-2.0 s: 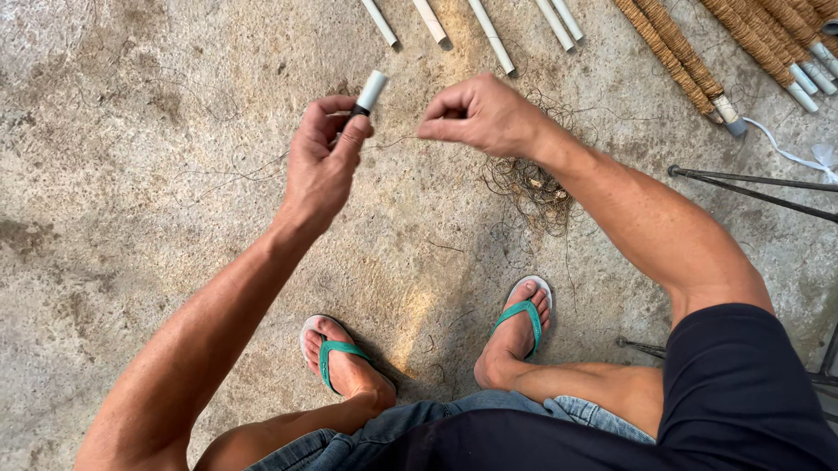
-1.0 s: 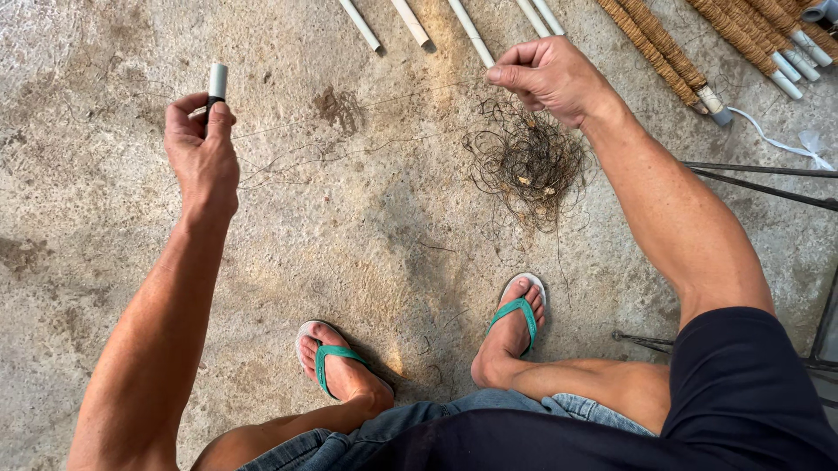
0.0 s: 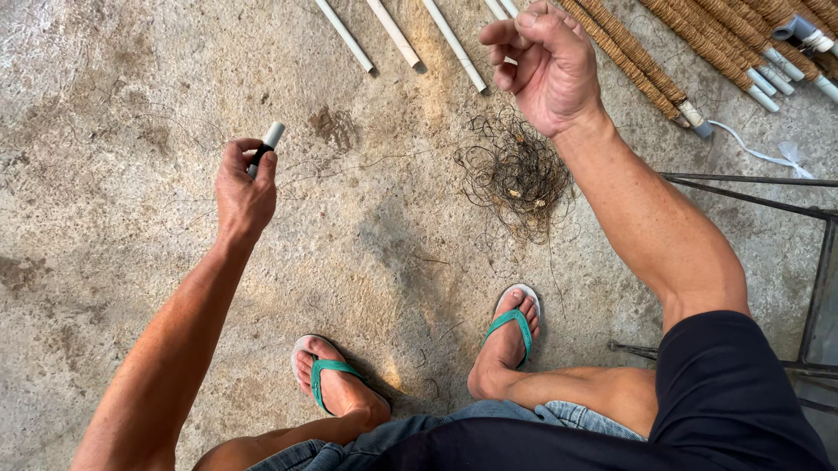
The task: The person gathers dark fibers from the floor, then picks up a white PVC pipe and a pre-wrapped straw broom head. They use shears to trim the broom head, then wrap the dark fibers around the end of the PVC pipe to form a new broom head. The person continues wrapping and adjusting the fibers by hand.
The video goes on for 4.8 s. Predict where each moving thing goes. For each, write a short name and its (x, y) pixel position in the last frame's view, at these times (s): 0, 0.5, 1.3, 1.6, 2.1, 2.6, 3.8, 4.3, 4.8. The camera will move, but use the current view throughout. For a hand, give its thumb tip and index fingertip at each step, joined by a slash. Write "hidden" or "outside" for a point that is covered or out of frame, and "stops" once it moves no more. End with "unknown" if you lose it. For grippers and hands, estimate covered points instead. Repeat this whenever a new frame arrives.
short white PVC pipe wound with black fiber: (263, 150) (292, 160) (365, 131) (395, 157) (393, 151) (388, 159) (401, 160) (401, 168) (403, 172)
left hand: (269, 157)/(263, 152) (297, 167)/(289, 159) (363, 144)/(368, 133) (372, 169)/(398, 146) (385, 161)/(395, 143) (366, 158)/(389, 142) (390, 166)/(392, 155) (396, 182)/(376, 137) (367, 174)/(394, 176)
right hand: (526, 21)/(533, 41) (544, 11)/(514, 29) (453, 172)/(442, 167) (439, 186)/(423, 180) (445, 181)/(437, 176) (422, 175)/(401, 151) (413, 183)/(401, 150) (414, 185)/(407, 163) (425, 172)/(415, 157)

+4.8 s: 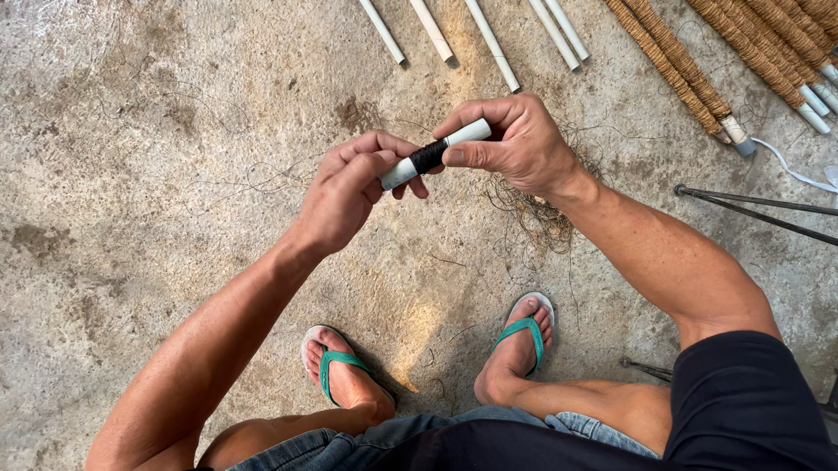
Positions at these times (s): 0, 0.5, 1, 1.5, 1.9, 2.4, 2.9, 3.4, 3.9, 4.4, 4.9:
short white PVC pipe wound with black fiber: (429, 156) (433, 127) (426, 126) (423, 137) (401, 110) (426, 143) (435, 157) (436, 166) (441, 158) (428, 135) (411, 116)
left hand: (391, 155)/(419, 159) (412, 150)/(429, 141) (413, 142)/(420, 146) (403, 130)/(420, 141) (393, 121)/(404, 111) (420, 156)/(428, 147) (424, 160)/(436, 162) (428, 169)/(434, 168) (428, 160)/(435, 149) (414, 142)/(419, 129) (405, 126)/(409, 114)
right hand: (453, 156)/(443, 140) (463, 131)/(447, 114) (441, 154)/(440, 129) (441, 162)/(432, 150) (437, 167)/(439, 156) (444, 162)/(435, 152) (446, 163)/(442, 148) (450, 158)/(446, 147) (454, 117)/(454, 114) (437, 126)/(432, 126) (413, 200)/(405, 193)

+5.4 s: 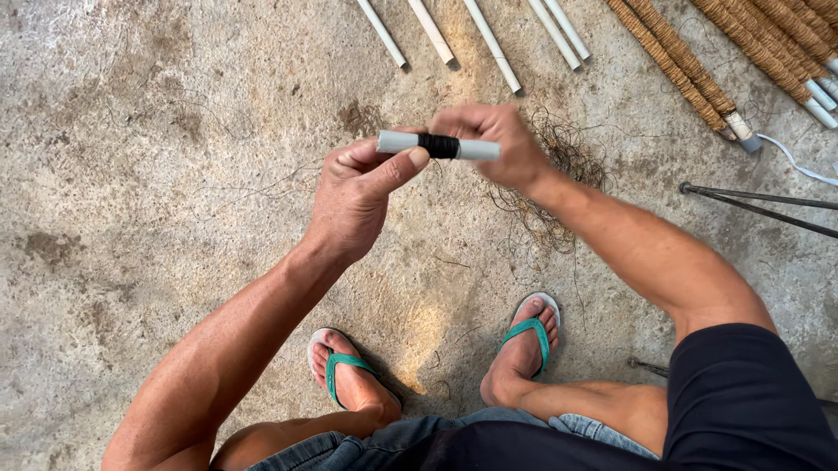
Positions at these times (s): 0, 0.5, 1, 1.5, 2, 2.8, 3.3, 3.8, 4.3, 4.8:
short white PVC pipe wound with black fiber: (439, 145) (429, 157) (422, 167) (431, 173) (431, 171) (432, 182) (434, 184) (430, 175) (433, 163) (417, 158)
left hand: (417, 159)/(422, 139) (414, 170)/(418, 151) (415, 180)/(414, 170) (414, 190)/(417, 176) (414, 186)/(420, 175) (421, 196)/(421, 185) (418, 200)/(416, 187) (415, 192)/(411, 183) (418, 184)/(412, 176) (398, 171)/(392, 171)
right hand: (435, 127)/(429, 137) (464, 101)/(453, 105) (443, 130)/(445, 149) (450, 125)/(442, 126) (454, 134)/(456, 150) (454, 140)/(455, 158) (457, 140)/(454, 150) (463, 135)/(461, 154) (448, 184)/(442, 182) (432, 206)/(434, 206)

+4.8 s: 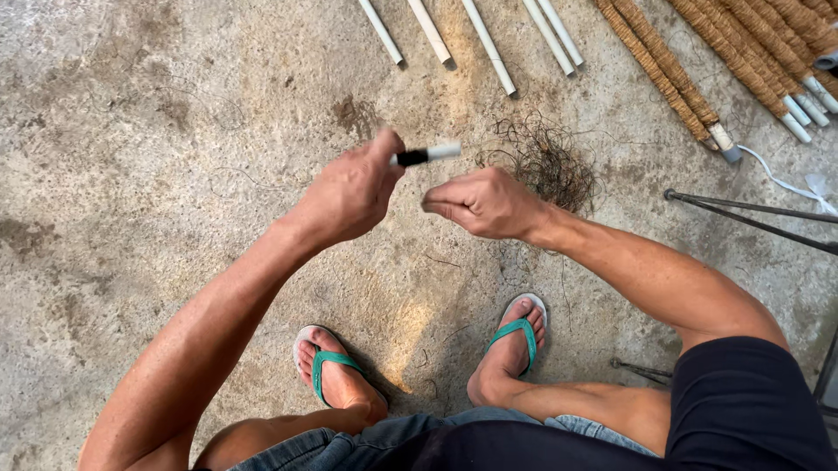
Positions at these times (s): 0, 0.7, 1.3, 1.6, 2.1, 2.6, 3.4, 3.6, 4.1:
short white PVC pipe wound with black fiber: (414, 157) (434, 168) (422, 180) (415, 160) (425, 185) (411, 162) (400, 154) (420, 194) (420, 165)
left hand: (394, 168)/(387, 168) (422, 184)/(420, 179) (406, 181)/(403, 184) (391, 168)/(387, 171) (413, 188)/(402, 191) (391, 179)/(395, 173) (387, 170)/(383, 158) (406, 204)/(405, 199) (405, 183)/(404, 181)
right hand: (427, 205)/(428, 206) (449, 182)/(444, 196) (446, 172)/(442, 186) (435, 200)/(432, 196) (448, 153)/(443, 162) (434, 179)/(430, 187) (421, 195)/(426, 207) (430, 163)/(427, 173) (441, 157)/(435, 162)

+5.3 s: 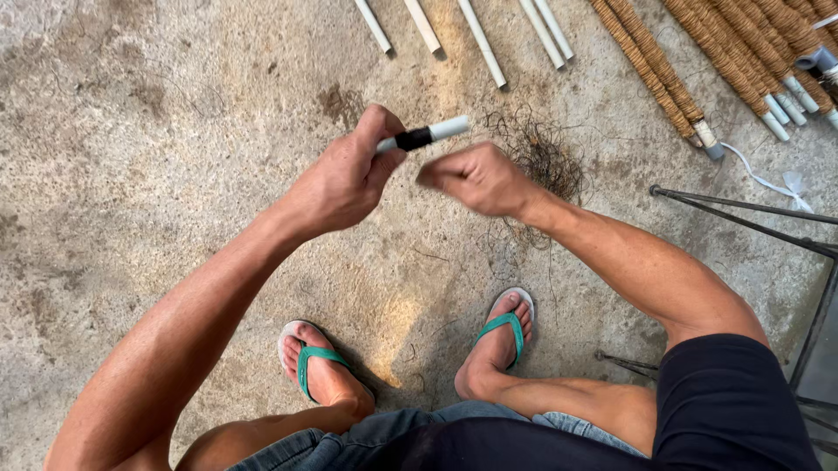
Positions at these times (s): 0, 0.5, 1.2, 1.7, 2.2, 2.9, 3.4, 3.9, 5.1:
short white PVC pipe wound with black fiber: (415, 139) (406, 158) (418, 175) (418, 131) (401, 145) (397, 128) (414, 178) (393, 139) (371, 124)
left hand: (397, 153)/(395, 149) (390, 159)/(385, 159) (405, 180)/(399, 174) (398, 151)/(400, 149) (383, 149)/(378, 157) (373, 139)/(375, 139) (398, 187)/(399, 183) (375, 155)/(377, 148) (359, 139)/(352, 137)
right hand: (429, 171)/(424, 181) (429, 163)/(422, 173) (446, 154)/(438, 164) (438, 141)/(427, 142) (428, 154)/(423, 162) (422, 170)/(421, 175) (423, 143)/(419, 144) (421, 174)/(423, 184) (410, 163)/(428, 172)

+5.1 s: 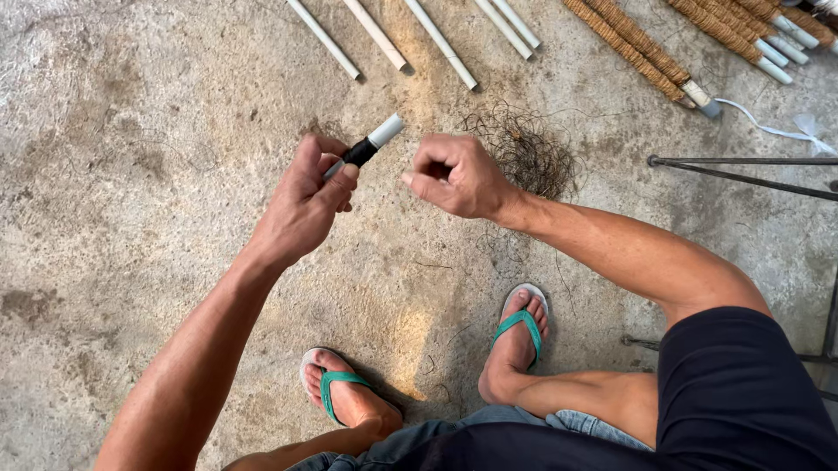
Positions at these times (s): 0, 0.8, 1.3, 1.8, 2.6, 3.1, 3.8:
short white PVC pipe wound with black fiber: (361, 152) (367, 147) (366, 148) (401, 187) (388, 182) (342, 175) (331, 166)
left hand: (352, 168)/(347, 166) (355, 160)/(357, 157) (355, 164)/(350, 153) (392, 204)/(393, 188) (388, 198)/(387, 170) (341, 195)/(341, 169) (340, 182)/(328, 152)
right hand: (407, 180)/(426, 186) (383, 178)/(370, 175) (398, 183)/(383, 173) (411, 169)/(407, 175) (400, 176)/(388, 183) (492, 137)/(491, 141) (564, 121)/(565, 113)

